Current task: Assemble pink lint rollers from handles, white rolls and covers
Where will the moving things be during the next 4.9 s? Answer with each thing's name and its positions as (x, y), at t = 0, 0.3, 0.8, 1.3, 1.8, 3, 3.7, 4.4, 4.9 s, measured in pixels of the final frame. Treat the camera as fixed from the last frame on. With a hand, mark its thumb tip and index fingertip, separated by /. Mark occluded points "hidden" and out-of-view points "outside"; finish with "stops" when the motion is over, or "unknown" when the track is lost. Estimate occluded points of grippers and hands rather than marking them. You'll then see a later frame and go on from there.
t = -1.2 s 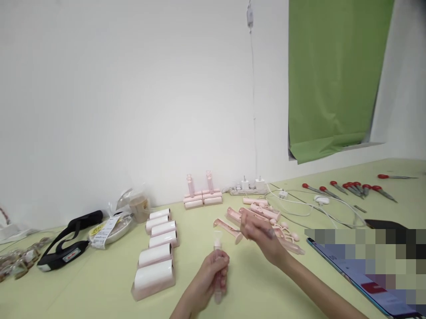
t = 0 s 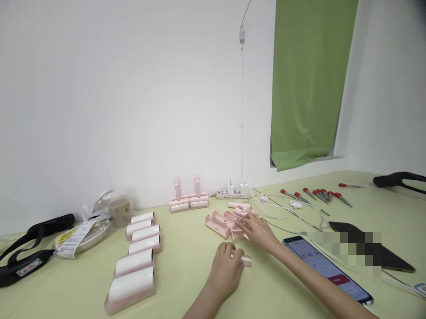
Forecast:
clear pink roller handle: (241, 259) (249, 253) (254, 247) hidden hidden hidden hidden hidden hidden
pink roller frame: (199, 199) (199, 199) (199, 199) (196, 197) (206, 248) (220, 286) stops
clear pink roller handle: (198, 187) (198, 187) (198, 187) (197, 184) (207, 226) (248, 287) hidden hidden hidden
white lint roll: (199, 205) (199, 205) (199, 205) (197, 202) (207, 259) (209, 282) (208, 280) (191, 263) (191, 263)
clear pink roller cover: (199, 206) (199, 206) (199, 206) (195, 204) (206, 266) (188, 260) stops
thin metal prying tool: hidden hidden hidden hidden hidden (247, 256) (239, 289) (229, 263) (226, 259)
left hand: (240, 264)/(245, 258) (256, 263)/(240, 235) (254, 255)/(240, 231) (236, 262)/(226, 234) (205, 264)/(193, 245) (221, 265)/(218, 258) (221, 262)/(215, 256) (201, 249)/(196, 248) (200, 252)/(197, 250)
right hand: (237, 221)/(238, 225) (238, 200)/(235, 210) (211, 186)/(214, 190) (197, 190)/(199, 188) (203, 231)/(205, 230) (239, 246)/(234, 256) (231, 282)/(226, 291) (217, 259)/(215, 271) (216, 256)/(214, 269)

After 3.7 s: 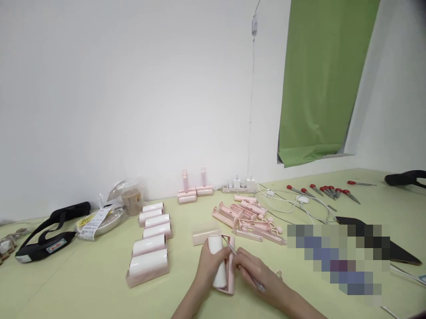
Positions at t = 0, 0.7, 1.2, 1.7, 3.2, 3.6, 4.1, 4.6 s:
pink roller frame: (231, 265) (231, 262) (231, 262) (231, 262) hidden (220, 254) (193, 233) (212, 216)
clear pink roller handle: hidden hidden hidden (252, 262) hidden (236, 253) (245, 223) (233, 225)
white lint roll: (218, 261) (202, 246) (202, 247) (197, 241) (177, 209) stops
clear pink roller cover: (205, 237) (205, 237) (205, 237) (205, 237) (178, 213) stops
thin metal prying tool: (247, 269) (238, 246) (236, 243) (229, 217) hidden hidden (254, 222) hidden
left hand: (230, 246)/(223, 242) (210, 235)/(206, 234) (209, 238)/(206, 236) (205, 234)/(201, 233) (197, 209)/(192, 200) (231, 243)/(225, 248) (203, 226)/(203, 221) (218, 213)/(220, 212)
right hand: (240, 263)/(235, 271) (227, 242)/(225, 253) (226, 240)/(224, 252) (222, 211)/(223, 218) unknown

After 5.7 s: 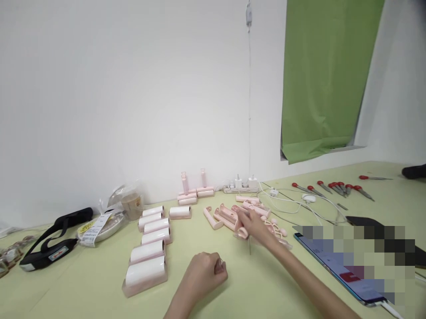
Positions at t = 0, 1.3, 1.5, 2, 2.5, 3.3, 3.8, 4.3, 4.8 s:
pink roller frame: (187, 197) (184, 194) (194, 201) (219, 220) (209, 258) (222, 274) (220, 270) (221, 274) (235, 274)
clear pink roller handle: (186, 184) (184, 183) (199, 183) (237, 206) (237, 257) (249, 278) (242, 268) (244, 276) hidden
white lint roll: (188, 202) (184, 200) (194, 208) (219, 229) (198, 257) (211, 267) (210, 265) (211, 268) (219, 264)
clear pink roller cover: (188, 204) (183, 202) (192, 212) (218, 249) (217, 242) stops
thin metal prying tool: (250, 244) hidden hidden hidden hidden (239, 247) (254, 247) (248, 254) (250, 289)
right hand: (234, 212)/(240, 230) (184, 186)/(188, 186) (197, 191)/(201, 191) (231, 209)/(233, 210) (246, 216)/(236, 210) (230, 246)/(228, 247) (240, 241)/(237, 251) (235, 252)/(234, 264) (238, 273)/(236, 276)

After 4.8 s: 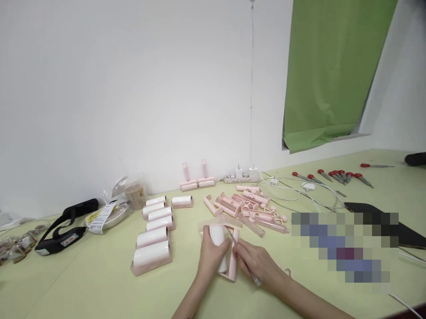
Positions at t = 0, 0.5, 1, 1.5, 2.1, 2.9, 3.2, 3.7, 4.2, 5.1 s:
pink roller frame: (234, 254) (234, 255) (234, 255) (234, 255) (234, 255) (234, 255) (234, 255) (234, 255) (234, 255) (215, 251)
clear pink roller handle: hidden hidden hidden hidden (259, 256) (259, 256) (259, 256) (259, 256) (259, 256) (231, 251)
white lint roll: (219, 246) (205, 230) (202, 231) (203, 232) (202, 225) (206, 207) (215, 223) (210, 226) (209, 222) (183, 210)
clear pink roller cover: (210, 224) (210, 224) (210, 224) (210, 224) (210, 224) (210, 224) (210, 224) (217, 231) (212, 229) (184, 215)
thin metal prying tool: (248, 267) (244, 235) (244, 233) (241, 234) (238, 211) (248, 186) (252, 175) (248, 210) (247, 214) (229, 250)
left hand: (229, 237)/(220, 232) (212, 230)/(206, 225) (210, 230)/(205, 224) (210, 232)/(204, 226) (208, 225)/(202, 219) (211, 207)/(204, 197) (219, 224)/(213, 215) (209, 223)/(206, 214) (204, 228)/(202, 220) (226, 240)/(222, 241)
right hand: (236, 254)/(235, 257) (232, 229)/(233, 240) (231, 229)/(231, 241) (229, 229)/(231, 241) (229, 206)/(229, 213) (208, 186)/(203, 183) (245, 173)/(239, 175) (243, 205)/(238, 209) (239, 213)/(233, 217) (230, 253)/(232, 253)

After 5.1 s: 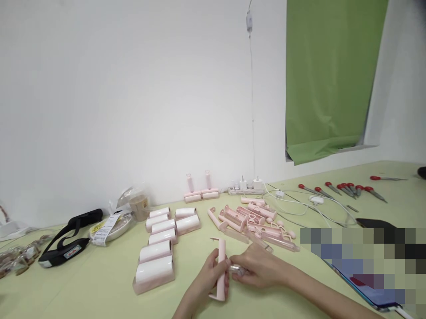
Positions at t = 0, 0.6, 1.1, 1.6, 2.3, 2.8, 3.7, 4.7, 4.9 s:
pink roller frame: (221, 269) (231, 264) (207, 250) (225, 226) hidden hidden hidden hidden hidden
clear pink roller handle: (238, 270) (249, 267) (282, 223) (242, 244) (224, 272) (241, 250) (239, 247) hidden hidden
pink roller frame with heart handle: (210, 191) (210, 191) (210, 191) (210, 191) (210, 191) (210, 191) (210, 191) (212, 186) (228, 224)
white lint roll: (210, 196) (210, 196) (210, 196) (210, 196) (210, 196) (210, 196) (210, 196) (210, 193) (229, 237)
clear pink roller cover: (210, 198) (210, 198) (210, 198) (210, 198) (210, 198) (210, 198) (210, 198) (208, 195) (226, 241)
thin metal prying tool: (236, 269) (253, 267) hidden hidden hidden hidden hidden hidden hidden
left hand: (232, 257)/(228, 259) (244, 257)/(237, 256) (213, 236)/(211, 240) (225, 218)/(237, 233) (223, 243)/(230, 259) (235, 247)/(238, 264) (259, 273)/(231, 229) (236, 235)/(218, 216) (226, 251)/(206, 230)
right hand: (237, 272)/(239, 272) (248, 270)/(248, 272) (274, 218)/(268, 225) (257, 245)/(230, 238) (223, 224)/(228, 235) (234, 212)/(238, 230) (233, 198)/(235, 203) (212, 176)/(217, 175) (222, 205)/(226, 205)

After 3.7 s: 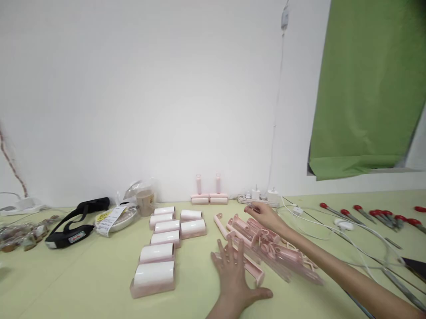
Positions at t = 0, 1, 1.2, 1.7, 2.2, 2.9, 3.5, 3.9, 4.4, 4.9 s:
pink roller frame with heart handle: (218, 195) (222, 191) (241, 237) (261, 217) (238, 296) (246, 316) (248, 318) (256, 317) (284, 299) (286, 302)
white lint roll: (218, 200) (220, 198) (241, 254) (245, 225) (220, 293) (230, 306) (232, 308) (240, 309) (243, 278) (218, 286)
clear pink roller cover: (218, 203) (219, 200) (241, 260) (245, 282) (257, 281) stops
thin metal prying tool: hidden hidden hidden hidden hidden (295, 303) (290, 313) outside (298, 290) (286, 296)
left hand: (269, 300)/(239, 242) (246, 250)/(227, 225) (234, 268)/(212, 239) (236, 277)/(207, 234) (232, 261)/(229, 265) (249, 283)/(241, 267) (251, 288)/(246, 273) (259, 290)/(248, 275) (249, 249)/(244, 250) (230, 253)/(231, 266)
right hand: (245, 208)/(247, 214) (224, 180)/(229, 180) (235, 215)/(239, 214) (270, 206)/(269, 205) (294, 249)/(277, 241) (273, 290)/(273, 300) (271, 300)/(260, 296) outside (290, 272)/(281, 264) (260, 275)/(255, 283)

